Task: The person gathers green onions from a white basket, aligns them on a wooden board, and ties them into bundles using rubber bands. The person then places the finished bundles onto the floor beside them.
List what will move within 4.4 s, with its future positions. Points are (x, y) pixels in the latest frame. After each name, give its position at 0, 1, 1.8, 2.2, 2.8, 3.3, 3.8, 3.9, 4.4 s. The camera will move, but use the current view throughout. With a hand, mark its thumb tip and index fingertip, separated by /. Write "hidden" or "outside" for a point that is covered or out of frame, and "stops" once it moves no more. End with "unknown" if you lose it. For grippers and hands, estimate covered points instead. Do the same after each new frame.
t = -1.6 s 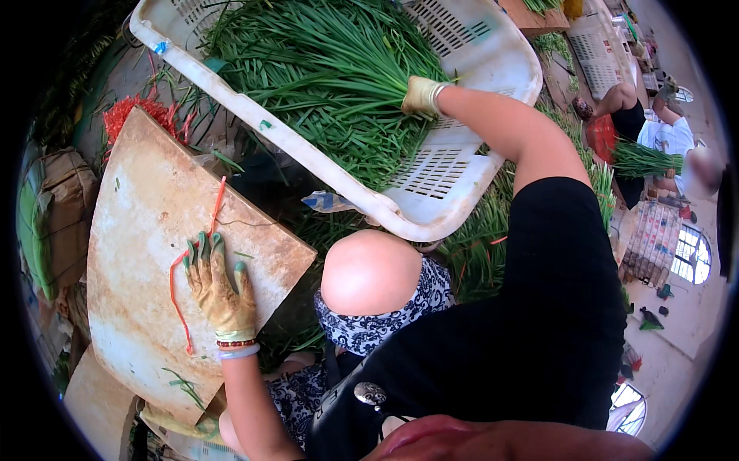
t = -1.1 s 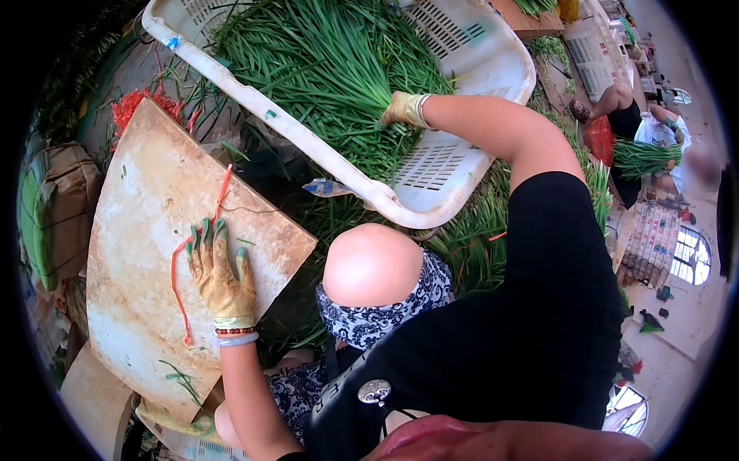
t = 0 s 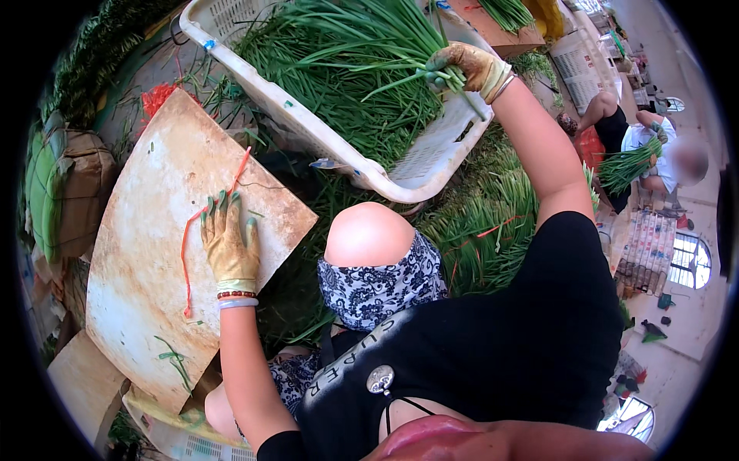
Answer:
bunch of green onions: (387, 40) (167, 283) (132, 374) (136, 367) (136, 384) (125, 331) (115, 341) (116, 350) (137, 393)
right hand: (432, 62)/(426, 66) (322, 322)/(268, 291) (233, 350)/(230, 345) (231, 355)/(203, 355) (306, 290)/(287, 278) (192, 359)/(132, 313) (150, 358)/(111, 328) (147, 373)/(109, 347) (117, 425)/(77, 385)

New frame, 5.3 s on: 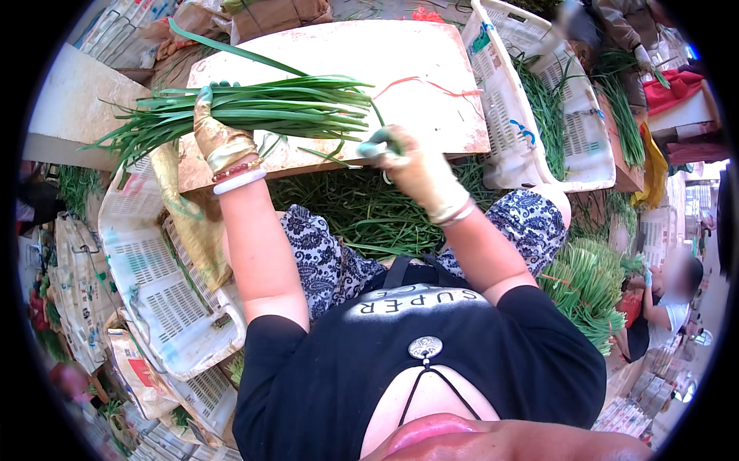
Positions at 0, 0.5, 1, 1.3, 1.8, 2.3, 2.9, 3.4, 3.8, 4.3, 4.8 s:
bunch of green onions: (240, 109) (231, 113) (233, 147) (247, 142) (248, 134) (244, 126) (241, 137) (232, 142) (246, 118) (249, 107) (330, 66)
left hand: (204, 91)/(210, 86) (186, 100)/(184, 80) (181, 160)/(170, 89) (182, 133)/(184, 72) (188, 121)/(190, 65) (196, 125)/(192, 68) (179, 130)/(178, 75) (160, 135)/(164, 104) (179, 107)/(198, 86) (193, 94)/(195, 86) (326, 70)/(301, 25)
right hand: (373, 146)/(380, 138) (408, 198)/(414, 183) (404, 178)/(394, 158) (409, 182)/(392, 162) (382, 183)/(378, 156) (355, 156)/(357, 142) (388, 185)/(383, 170) (411, 209)/(407, 210) (370, 147)/(360, 126) (407, 155)/(429, 96) (331, 124)/(329, 53)

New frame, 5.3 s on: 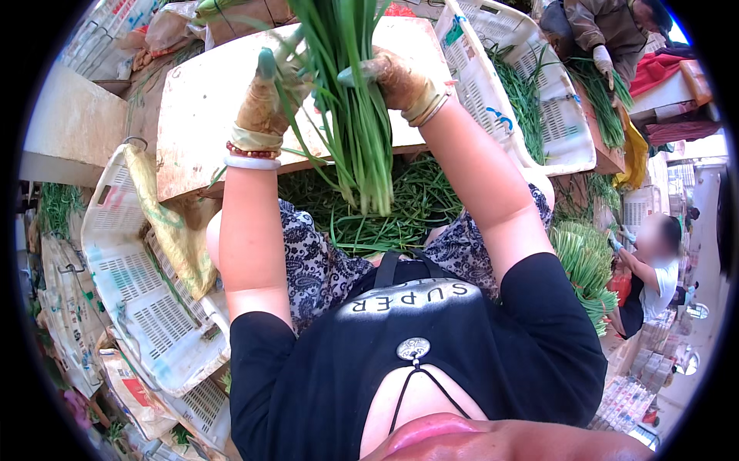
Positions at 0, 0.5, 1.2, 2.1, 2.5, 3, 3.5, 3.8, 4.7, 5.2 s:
bunch of green onions: (346, 81) (299, 95) (246, 95) (234, 106) (242, 94) (241, 93) (269, 85) (376, 92) (377, 104) (404, 103)
left hand: (263, 55)/(309, 27) (254, 58)/(262, 45) (194, 78)/(202, 69) (180, 89)/(180, 83) (171, 99)/(185, 87) (167, 99)/(177, 87) (263, 68)/(273, 56) (363, 31)/(367, 33) (394, 199)/(386, 175) (411, 200)/(402, 172)
right hand: (345, 75)/(321, 67) (354, 71)/(338, 74) (401, 197)/(403, 182) (391, 144)/(395, 132) (366, 106)/(357, 103) (362, 106)/(354, 90) (341, 173)/(338, 88) (380, 113)/(356, 98) (428, 103)/(401, 105) (445, 125)/(385, 111)

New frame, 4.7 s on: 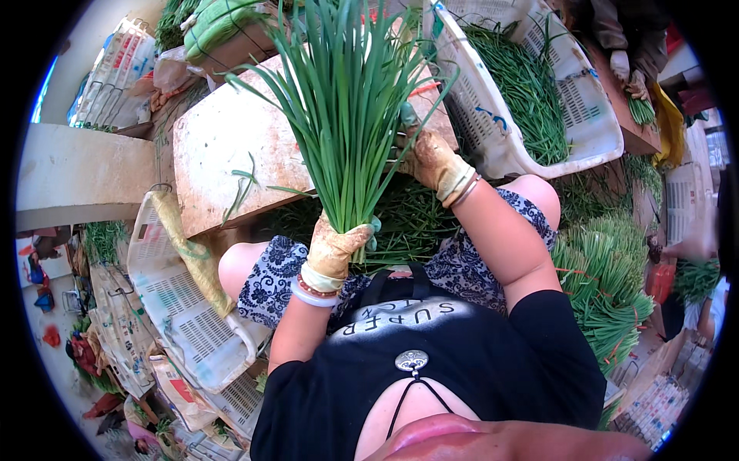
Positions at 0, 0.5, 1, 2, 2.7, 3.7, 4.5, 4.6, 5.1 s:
bunch of green onions: (346, 133) (368, 129) (348, 69) (344, 79) stops
bunch of green onions: hidden hidden hidden hidden (479, 90) (497, 54) (493, 58) (500, 62) (508, 65)
left hand: (369, 229)/(364, 204) (392, 225)/(382, 197) (384, 130)/(387, 126) (274, 156)/(266, 158) (263, 179)/(259, 182) (504, 20)/(483, 6) (501, 30)/(492, 18) (508, 37)/(495, 17) (507, 39)/(501, 29)
right hand: (397, 121)/(377, 124) (393, 157)/(346, 144) (335, 77)/(351, 64) (547, 97)/(547, 95) (440, 72)/(466, 60) (499, 77)/(514, 61) (508, 20)/(499, 9) (497, 20)/(488, 7) (516, 30)/(512, 16)

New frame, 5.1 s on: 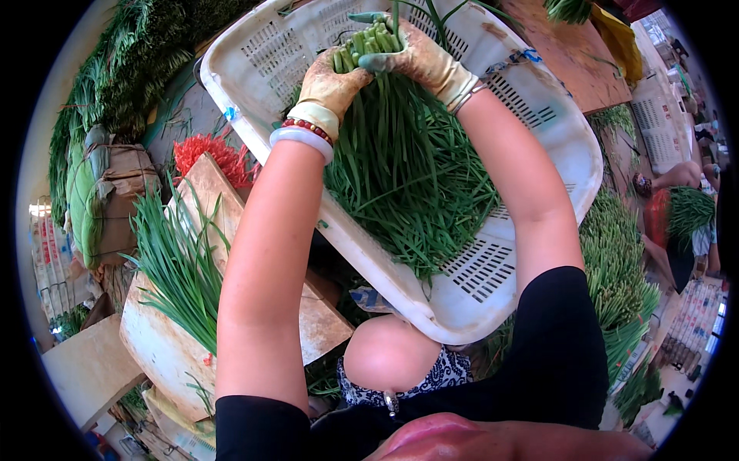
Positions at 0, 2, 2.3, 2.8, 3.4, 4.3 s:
bunch of green onions: (383, 121) outside outside (181, 437) (180, 444) (176, 442)
left hand: (368, 71)/(355, 53) (159, 453)/(135, 439) (156, 441)/(145, 428) (163, 443)/(157, 432) (166, 452)/(162, 444) (164, 444)/(159, 437)
right hand: (368, 60)/(356, 31) outside outside (269, 438)/(248, 411) (225, 392)/(225, 392) (281, 388)/(282, 377)

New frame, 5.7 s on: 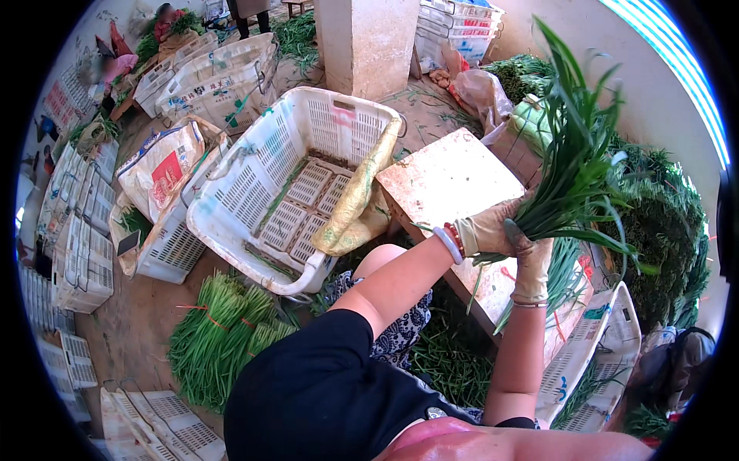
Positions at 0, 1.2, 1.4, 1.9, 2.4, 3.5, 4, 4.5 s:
bunch of green onions: (560, 184) (538, 269) (508, 259) (531, 293) (511, 302) (512, 272) (502, 281) (501, 279)
left hand: (530, 209)/(553, 213) (516, 215)/(534, 221) (518, 227)/(525, 227) (508, 313)/(523, 303) (486, 317)/(506, 306) (490, 287)/(510, 271) (484, 285)/(517, 266) (488, 281)/(520, 266)
right hand: (509, 227)/(537, 201) (543, 276)/(545, 255) (526, 281)/(521, 254) (549, 328)/(589, 312) (565, 353)/(561, 340) (540, 369)/(548, 355) (539, 343)/(550, 332) (551, 350)/(556, 339)

